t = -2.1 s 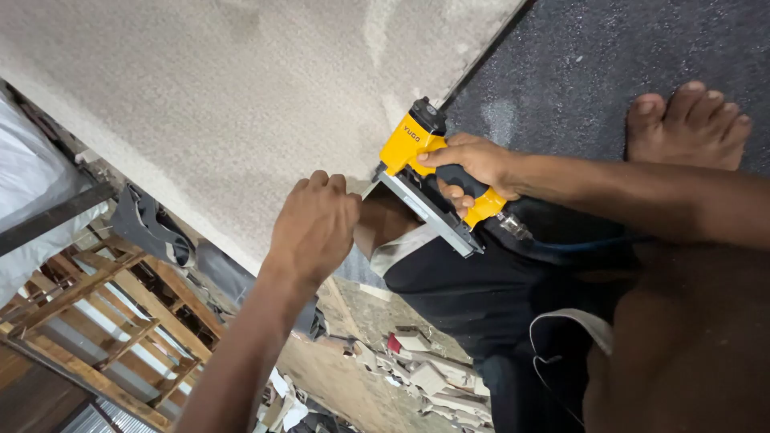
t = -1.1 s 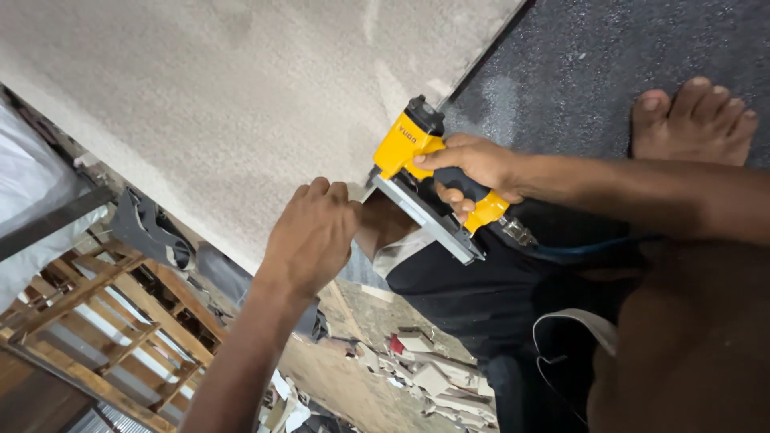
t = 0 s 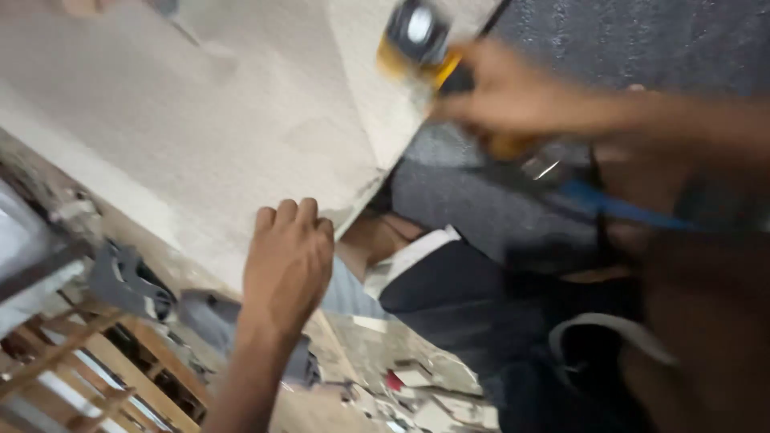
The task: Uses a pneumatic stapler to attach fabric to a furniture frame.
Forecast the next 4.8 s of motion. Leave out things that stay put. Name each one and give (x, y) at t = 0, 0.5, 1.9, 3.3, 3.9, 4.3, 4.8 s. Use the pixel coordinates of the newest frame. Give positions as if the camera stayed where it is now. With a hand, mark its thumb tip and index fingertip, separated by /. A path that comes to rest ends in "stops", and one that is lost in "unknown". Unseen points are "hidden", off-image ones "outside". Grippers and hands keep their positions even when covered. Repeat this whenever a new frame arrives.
yellow pneumatic stapler: (451, 78) (451, 152) (428, 180) (432, 182) (427, 183) (424, 188) (422, 188)
furniture frame covered in beige fabric: (259, 96) (271, 88) (268, 70) (287, 65) (285, 65) (283, 63) (276, 65)
blue air hose: (626, 210) (654, 240) (607, 231) (619, 234) stops
left hand: (321, 239)/(319, 235) (324, 249)/(322, 248) (331, 254)/(324, 236) (329, 257)/(323, 243) (322, 256)/(317, 227) (320, 240)/(316, 223) (323, 238)/(312, 226)
right hand: (430, 109)/(433, 74) (440, 148)/(436, 159) (416, 165)/(415, 189) (423, 165)/(422, 192) (418, 162)/(416, 198) (412, 172)/(417, 210) (409, 174)/(416, 207)

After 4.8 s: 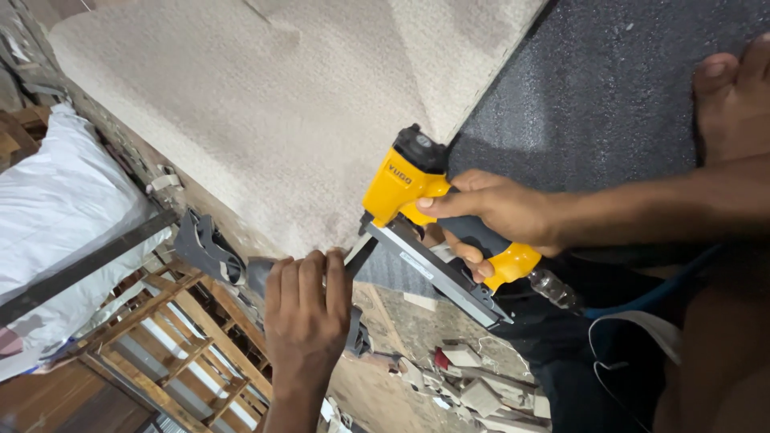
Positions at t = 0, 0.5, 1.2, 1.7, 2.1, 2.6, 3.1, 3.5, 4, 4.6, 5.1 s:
yellow pneumatic stapler: (438, 219) (558, 41) (593, 27) (594, 32) (590, 41) (457, 149) (424, 204) (418, 210) (423, 191) (414, 37) (402, 105)
furniture frame covered in beige fabric: (301, 96) (286, 116) (258, 128) (267, 132) (260, 118) (247, 61) (223, 80) (220, 77) (245, 70) (256, 107) (265, 93)
blue air hose: (650, 296) (698, 244) (751, 202) (763, 197) (763, 202) (705, 257) (666, 345) (665, 362) (656, 356) outside hidden
left hand: (339, 260)/(329, 249) (344, 278)/(303, 254) (314, 262)/(300, 262) (309, 257)/(288, 249) (298, 254)/(300, 269) (305, 255)/(301, 252) (292, 255)/(293, 259) (298, 253)/(291, 263) (302, 251)/(294, 260) (302, 281)/(290, 287) (299, 282)/(292, 274)
right hand: (424, 206)/(432, 236) (545, 24)/(529, 38) (571, 41)/(584, 48) (570, 43)/(587, 55) (568, 52)/(587, 63) (441, 137)/(430, 158) (410, 180)/(424, 217) (411, 188)/(407, 215) (412, 180)/(418, 207) (523, 141)/(487, 84) (482, 80)/(302, 48)

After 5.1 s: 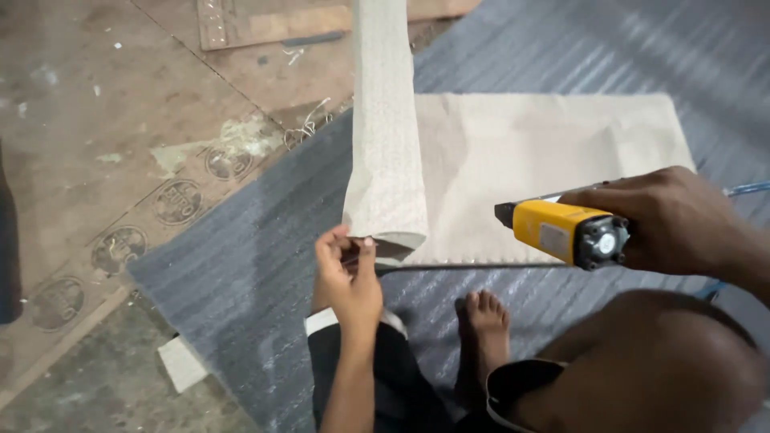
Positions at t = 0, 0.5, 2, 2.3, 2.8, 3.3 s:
yellow pneumatic stapler: (568, 229) (499, 220) (406, 223) (396, 223) (438, 200) hidden
furniture frame covered in beige fabric: (481, 168) (444, 192) (401, 196) (400, 191) (403, 183) (497, 173)
blue air hose: (740, 192) (535, 308) (412, 306) (411, 301) (440, 285) (674, 308)
left hand: (368, 239)/(351, 230) (356, 257)/(355, 284) (309, 269)/(311, 288) (310, 265)/(312, 283) (309, 267)/(312, 282) (281, 152)/(272, 161)
right hand: (604, 242)/(563, 193) (518, 208)/(470, 191) (417, 204)/(384, 211) (414, 206)/(376, 210) (454, 198)/(412, 183) (568, 373)/(559, 342)

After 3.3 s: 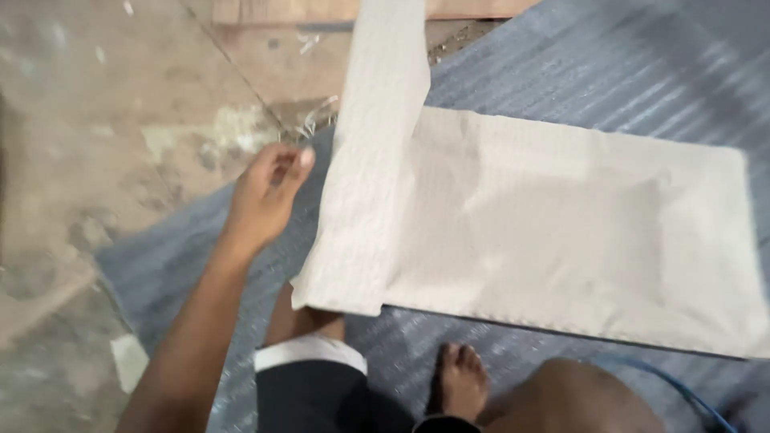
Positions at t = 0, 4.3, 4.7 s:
furniture frame covered in beige fabric: (505, 210) (505, 210) (598, 168)
blue air hose: (668, 379) outside outside

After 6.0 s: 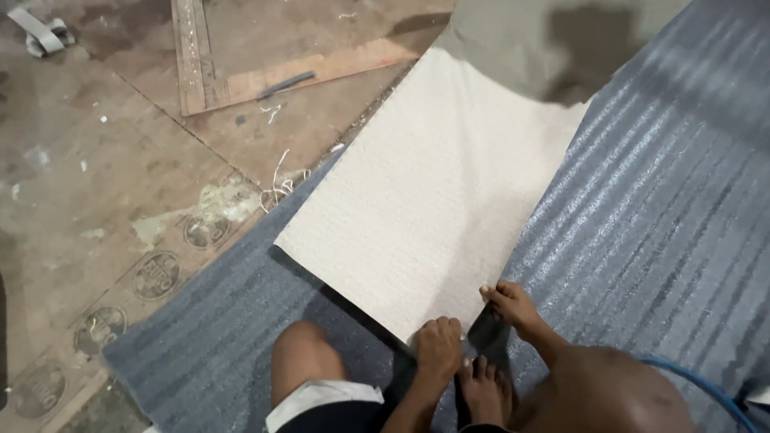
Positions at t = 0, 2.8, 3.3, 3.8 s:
furniture frame covered in beige fabric: (451, 168) (555, 243) (569, 236) (571, 249)
left hand: (460, 342)/(453, 332) (320, 293)/(299, 286) (442, 323)/(452, 293) (464, 297)/(454, 297)
right hand: (483, 288)/(489, 304) outside (525, 326)/(517, 305) (515, 314)/(520, 315)

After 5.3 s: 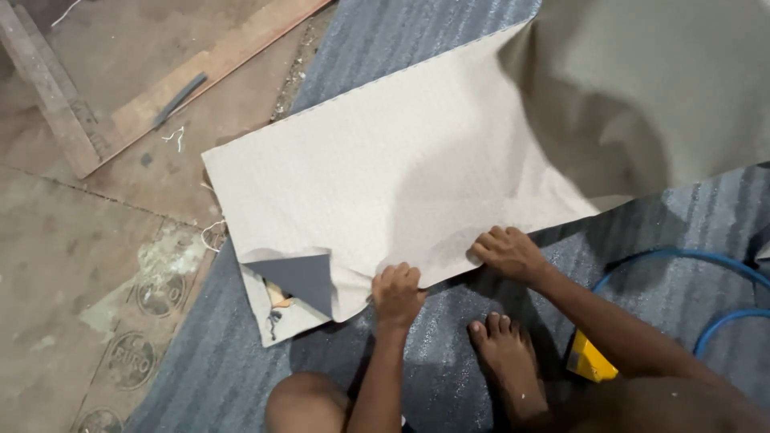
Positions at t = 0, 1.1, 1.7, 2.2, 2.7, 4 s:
furniture frame covered in beige fabric: (475, 150) (475, 155) (474, 155) (475, 162) (477, 163) (451, 194)
left hand: (430, 286)/(415, 282) (433, 280)/(424, 254) (418, 268)/(423, 258) (420, 276)/(422, 279) (419, 287)/(425, 284) (481, 297)/(444, 240)

